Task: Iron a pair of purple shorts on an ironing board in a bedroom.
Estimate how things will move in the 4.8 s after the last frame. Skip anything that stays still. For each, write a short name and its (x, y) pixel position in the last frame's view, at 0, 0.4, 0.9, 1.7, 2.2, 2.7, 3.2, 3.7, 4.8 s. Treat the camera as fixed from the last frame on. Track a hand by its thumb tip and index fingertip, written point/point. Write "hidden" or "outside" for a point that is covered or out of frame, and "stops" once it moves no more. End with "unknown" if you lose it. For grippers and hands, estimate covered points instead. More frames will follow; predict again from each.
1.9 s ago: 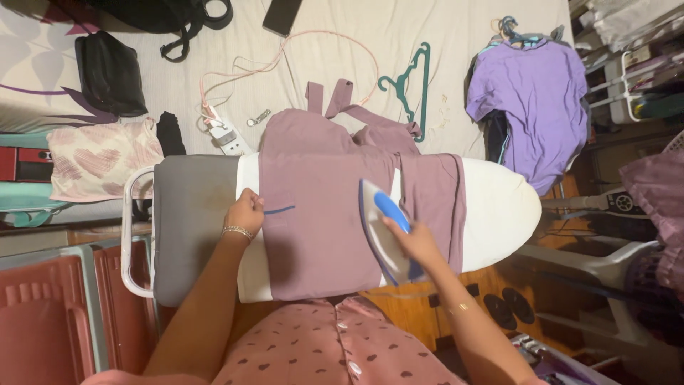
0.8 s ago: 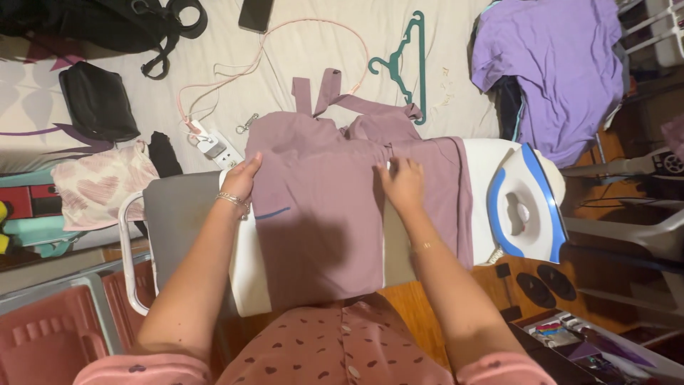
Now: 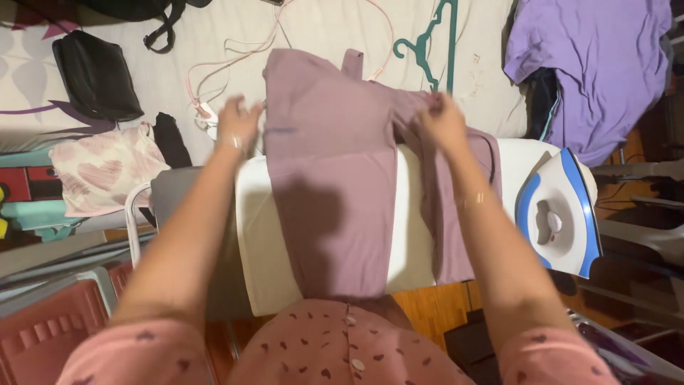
blue and white iron: (558, 217) (558, 217) (558, 217) (558, 217) (558, 217) (574, 238) (367, 211) (335, 242) (361, 207)
mauve purple pants: (358, 155) (360, 160) (349, 139) (359, 167) (365, 172) (371, 170) (330, 167) (329, 168) (333, 155)
left hand: (262, 104)/(242, 100) (289, 148)/(262, 152) (266, 62)/(260, 69) (314, 282)/(296, 279) (329, 291)/(308, 284) (327, 285)/(314, 284) (331, 294)/(308, 287) (321, 293)/(301, 290) (327, 296)/(304, 292)
right hand: (417, 107)/(430, 100) (391, 141)/(401, 139) (399, 73)/(405, 78) (363, 258)/(368, 265) (490, 246)/(500, 233) (540, 240)/(560, 241) (359, 222)/(382, 208) (328, 250)/(351, 232) (350, 206)/(374, 208)

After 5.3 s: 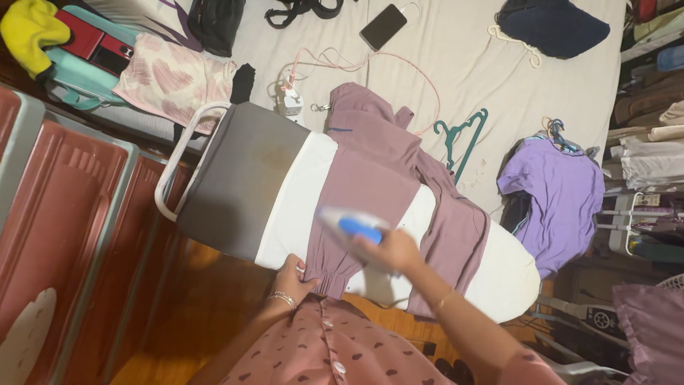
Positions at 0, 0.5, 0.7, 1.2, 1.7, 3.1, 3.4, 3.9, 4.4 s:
blue and white iron: (361, 232) (357, 255) (383, 210) (365, 229) (417, 191) (364, 254) (401, 198) (551, 299) (558, 314)
mauve purple pants: (390, 171) (391, 170) (389, 160) (392, 170) (380, 169) (392, 173) (379, 163) (401, 180) (409, 174)
left hand: (318, 282)/(300, 269) (319, 282)/(300, 267) (319, 281)/(300, 267) (321, 283)/(302, 268) (321, 285)/(302, 270) (315, 286)/(296, 271) (310, 283)/(293, 264) (202, 240)/(203, 223) unknown
right hand: (359, 236)/(378, 233) (356, 256)/(365, 245) (379, 203)/(393, 220) (362, 232)/(371, 233) (414, 173)/(422, 201) (358, 261)/(367, 249) (403, 187)/(417, 203) (553, 284)/(549, 305) (530, 293)/(547, 298)

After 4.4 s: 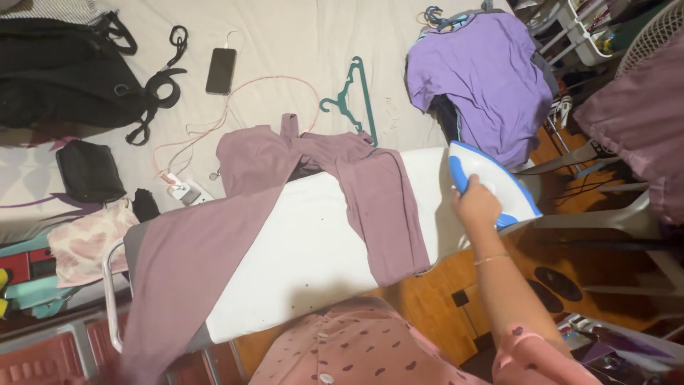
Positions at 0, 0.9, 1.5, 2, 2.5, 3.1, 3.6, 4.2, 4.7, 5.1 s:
blue and white iron: (489, 190) (458, 194) (458, 194) (458, 194) (458, 194) (458, 194) (458, 194) (462, 198) (399, 210) (357, 194)
mauve purple pants: (294, 172) (301, 153) (282, 177) (276, 185) (273, 173) (289, 156) (291, 169) (293, 167) (294, 165) (287, 167)
right hand: (453, 192)/(471, 183) (411, 260)/(418, 267) (369, 309)/(367, 309) (369, 204)/(377, 207) (344, 163)/(350, 165) (365, 134)/(377, 127) (384, 273)/(393, 278) (427, 219)/(443, 207) (396, 204)/(408, 211) (346, 186)/(365, 200)

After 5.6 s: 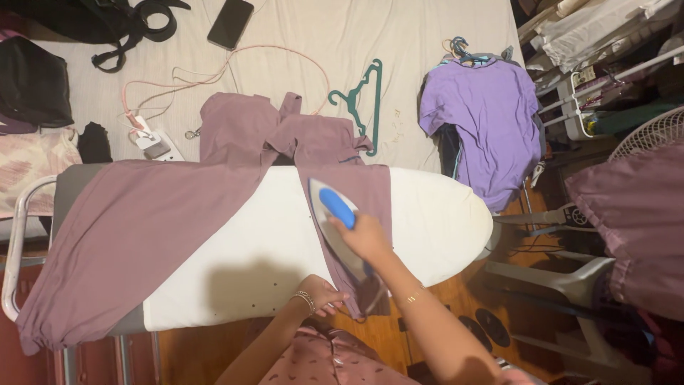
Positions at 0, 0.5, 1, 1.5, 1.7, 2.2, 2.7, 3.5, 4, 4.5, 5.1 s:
blue and white iron: (340, 227) (383, 212) (329, 201) (322, 208) (362, 207) (355, 248) (346, 258) (428, 227) (467, 227) (470, 243) (470, 243)
left hand: (348, 297)/(339, 302) (345, 299)/(337, 303) (343, 301)/(335, 305) (342, 301)/(334, 305) (342, 302)/(335, 305) (343, 303)/(336, 306) (343, 301)/(336, 305) (348, 295)/(337, 302) (351, 287)/(340, 294) (312, 233)/(306, 236) (322, 352)/(317, 351)
right hand: (333, 226)/(351, 232) (381, 199)/(390, 219) (326, 196)/(343, 216) (318, 202)/(339, 212) (357, 197)/(375, 211) (357, 254)/(372, 249) (350, 265)/(363, 257) (417, 230)/(432, 234) (430, 242)/(446, 226) (401, 258)/(404, 263) (396, 369)/(401, 364)

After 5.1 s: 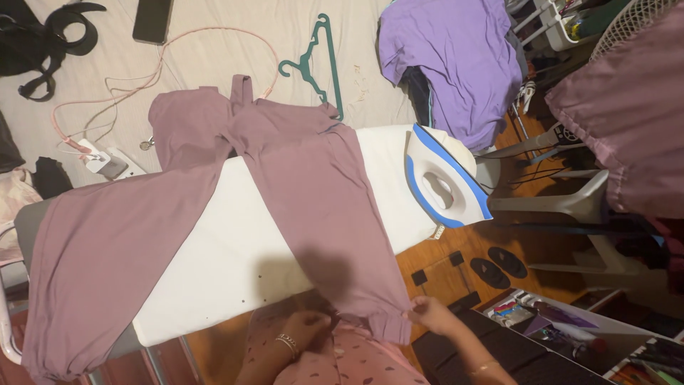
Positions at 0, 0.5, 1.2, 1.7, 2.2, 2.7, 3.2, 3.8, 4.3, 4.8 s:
blue and white iron: (444, 183) (444, 183) (444, 183) (448, 183) (351, 224) (328, 265) (382, 241) (377, 216) (306, 246) (351, 236)
mauve purple pants: (244, 148) (246, 152) (244, 155) (241, 159) (242, 156) (237, 154) (230, 159) stops
left hand: (329, 318)/(325, 318) (280, 198)/(271, 203) (296, 253)/(291, 257) (325, 286)/(317, 283) (314, 285)/(312, 284) (266, 177)/(257, 184) (250, 180)/(248, 187) (240, 179)/(240, 184) (238, 181)/(235, 183) (234, 179)/(231, 183)
right hand: (404, 319)/(409, 314) (380, 202)/(386, 206) (413, 232)/(423, 225) (420, 197)/(437, 199) (351, 227)/(366, 218) (330, 279)/(341, 262) (386, 236)/(401, 235) (374, 211)/(391, 221) (307, 264)/(322, 252) (352, 242)/(373, 242)

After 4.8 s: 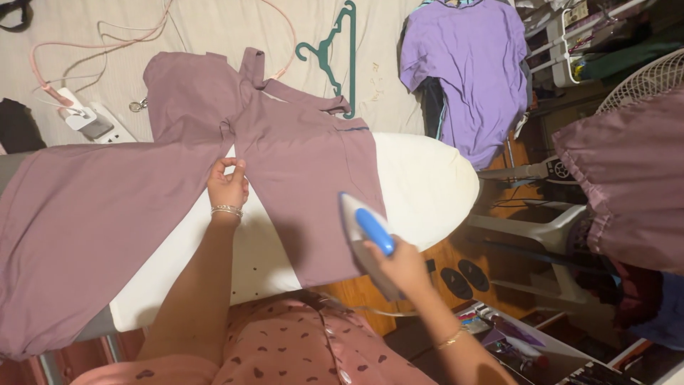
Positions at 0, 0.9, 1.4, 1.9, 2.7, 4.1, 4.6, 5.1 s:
blue and white iron: (371, 242) (353, 226) (325, 272) (377, 219) (380, 228) (323, 240) (467, 176) (451, 181)
mauve purple pants: (236, 139) (233, 139) (235, 140) (233, 142) (232, 139) (237, 143) (249, 138) (252, 133)
left hand: (242, 161)/(238, 164) (242, 161)/(237, 163) (243, 161)/(238, 163) (242, 164)/(238, 165) (242, 163)/(237, 165) (244, 165)/(239, 167) (308, 230)/(295, 240) (320, 288)/(312, 293)
right hand: (363, 245)/(380, 247) (345, 237)/(366, 233) (320, 284)/(337, 263) (372, 215)/(386, 223) (375, 227)/(388, 236) (318, 254)/(332, 248) (429, 191)/(447, 188) (404, 220)/(420, 199)

